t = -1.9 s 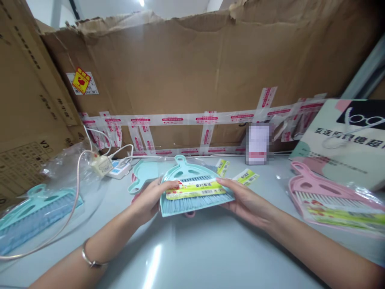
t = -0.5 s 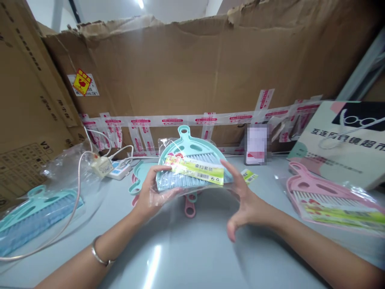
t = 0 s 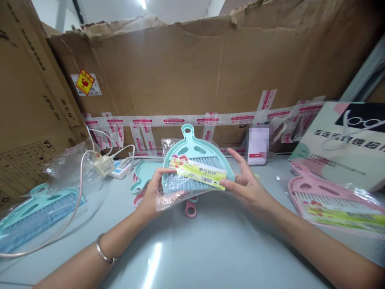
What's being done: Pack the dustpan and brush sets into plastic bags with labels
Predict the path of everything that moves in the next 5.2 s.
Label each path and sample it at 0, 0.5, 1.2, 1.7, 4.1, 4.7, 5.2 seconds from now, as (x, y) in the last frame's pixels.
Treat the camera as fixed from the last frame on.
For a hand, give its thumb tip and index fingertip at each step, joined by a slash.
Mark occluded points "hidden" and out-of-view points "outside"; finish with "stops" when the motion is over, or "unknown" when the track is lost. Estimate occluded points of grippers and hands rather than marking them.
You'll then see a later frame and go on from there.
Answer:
bagged teal dustpan and brush set with label: (196, 166) (197, 171) (194, 167) (195, 169) (346, 205) stops
teal dustpan: (147, 171) (147, 171) (147, 171) (147, 171) (166, 176) (193, 186) (192, 200)
left hand: (183, 192)/(174, 173) (182, 185)/(175, 176) (177, 180)/(174, 183) (177, 182)/(165, 164) (136, 160)/(142, 167) (155, 159)/(160, 152) (175, 180)/(180, 173)
right hand: (222, 176)/(229, 150) (228, 180)/(216, 159) (219, 176)/(217, 163) (212, 183)/(210, 170) (272, 162)/(274, 146) (213, 177)/(210, 174) (207, 193)/(201, 182)

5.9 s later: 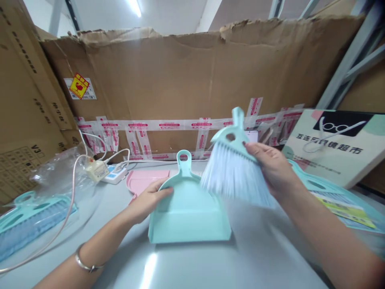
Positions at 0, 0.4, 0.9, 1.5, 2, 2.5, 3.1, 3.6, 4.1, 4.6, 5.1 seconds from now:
teal dustpan: (188, 209) (191, 207) (192, 208) (196, 209) (202, 224) (203, 223) (188, 197) (189, 198) (189, 197) (186, 194) (183, 186)
teal brush with blue bristles: (236, 159) (193, 205) (194, 202) (194, 204) (200, 218) (200, 218) (187, 193) (186, 196) (186, 195) (184, 190) (181, 181)
yellow-green paper label: (237, 180) (237, 180) (237, 180) (237, 180) (237, 180) (237, 180) (237, 180) (233, 184) (235, 184) (236, 175) (189, 192)
left hand: (175, 187)/(179, 180) (178, 184)/(183, 182) (185, 194)/(184, 184) (182, 190)/(185, 185) (193, 202)/(197, 198) (192, 200)/(195, 198) (181, 190)/(177, 173) (182, 194)/(178, 175) (182, 193)/(177, 175) (180, 188)/(174, 173) (172, 178)/(172, 172)
right hand: (243, 143)/(239, 146) (200, 182)/(198, 186) (207, 182)/(200, 180) (199, 183)/(194, 183) (195, 183)/(193, 184) (197, 180)/(195, 179) (201, 195)/(195, 181) (234, 175)/(243, 168) (237, 176)/(243, 176) (231, 182)/(231, 178) (197, 184)/(197, 180)

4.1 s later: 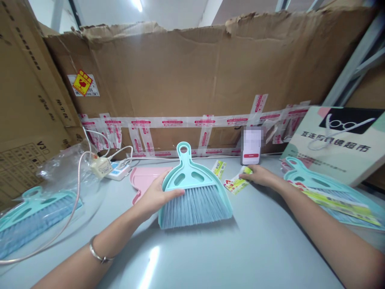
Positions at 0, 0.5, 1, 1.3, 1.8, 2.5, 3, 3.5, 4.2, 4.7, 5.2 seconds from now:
teal dustpan: (192, 193) (190, 190) (187, 182) (187, 180) (193, 179) (192, 188) (202, 200) (201, 204) (205, 193) (209, 179) (188, 172)
teal brush with blue bristles: (191, 190) (189, 186) (186, 178) (186, 176) (191, 175) (190, 183) (200, 193) (201, 199) (207, 201) (207, 176) (187, 170)
yellow-green paper label: (238, 181) (243, 170) (195, 187) (194, 183) (197, 184) (201, 193) (216, 199) (212, 199) (218, 183) (215, 182) (186, 168)
clear plastic bag: (63, 165) (63, 165) (63, 165) (63, 165) (63, 165) (62, 163) (169, 152) (184, 155) (199, 173) (204, 169) (188, 168)
left hand: (186, 189)/(181, 171) (184, 184)/(178, 170) (176, 174)/(176, 168) (182, 179)/(172, 165) (185, 181)/(175, 164) (90, 142)/(72, 160) (141, 166)/(150, 168) (166, 169)/(175, 166) (205, 197)/(219, 185) (191, 178)/(190, 170) (175, 179)/(171, 169)
right hand: (239, 174)/(246, 173) (236, 178)/(236, 174) (201, 180)/(201, 177) (208, 179)/(222, 172) (205, 180)/(201, 171) (205, 185)/(199, 181) (219, 189)/(210, 184) (214, 191)/(207, 189) (214, 189)/(209, 185) (218, 181)/(216, 175) (215, 176)/(221, 185)

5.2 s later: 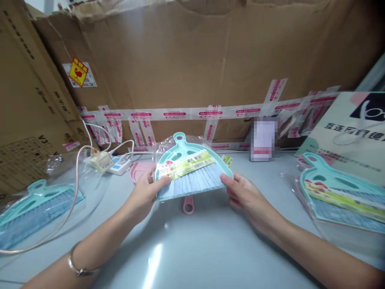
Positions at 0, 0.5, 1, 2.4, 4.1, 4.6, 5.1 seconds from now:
teal dustpan: (189, 169) (194, 167) (197, 161) (193, 166) (374, 201) stops
teal brush with blue bristles: (189, 167) (193, 166) (195, 160) (192, 163) (373, 199) stops
yellow-green paper label: (186, 165) (190, 163) (191, 157) (191, 168) (370, 198) stops
clear plastic bag: (189, 165) (194, 173) (197, 175) (193, 168) (375, 205) stops
pink dustpan: (143, 171) (143, 171) (143, 171) (143, 171) (156, 173) (148, 167) (191, 225)
left hand: (175, 176)/(172, 165) (182, 187)/(176, 169) (182, 225)/(180, 169) (172, 179)/(170, 166) (162, 176)/(158, 166) (142, 179)/(149, 180) (160, 184)/(166, 193)
right hand: (220, 174)/(227, 184) (214, 181)/(212, 182) (222, 175)/(223, 190) (219, 178)/(224, 165) unknown

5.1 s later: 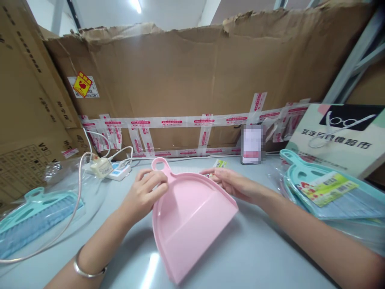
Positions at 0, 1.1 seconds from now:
pink dustpan: (189, 217) (184, 234)
left hand: (161, 185)/(167, 193) (170, 199)/(180, 189)

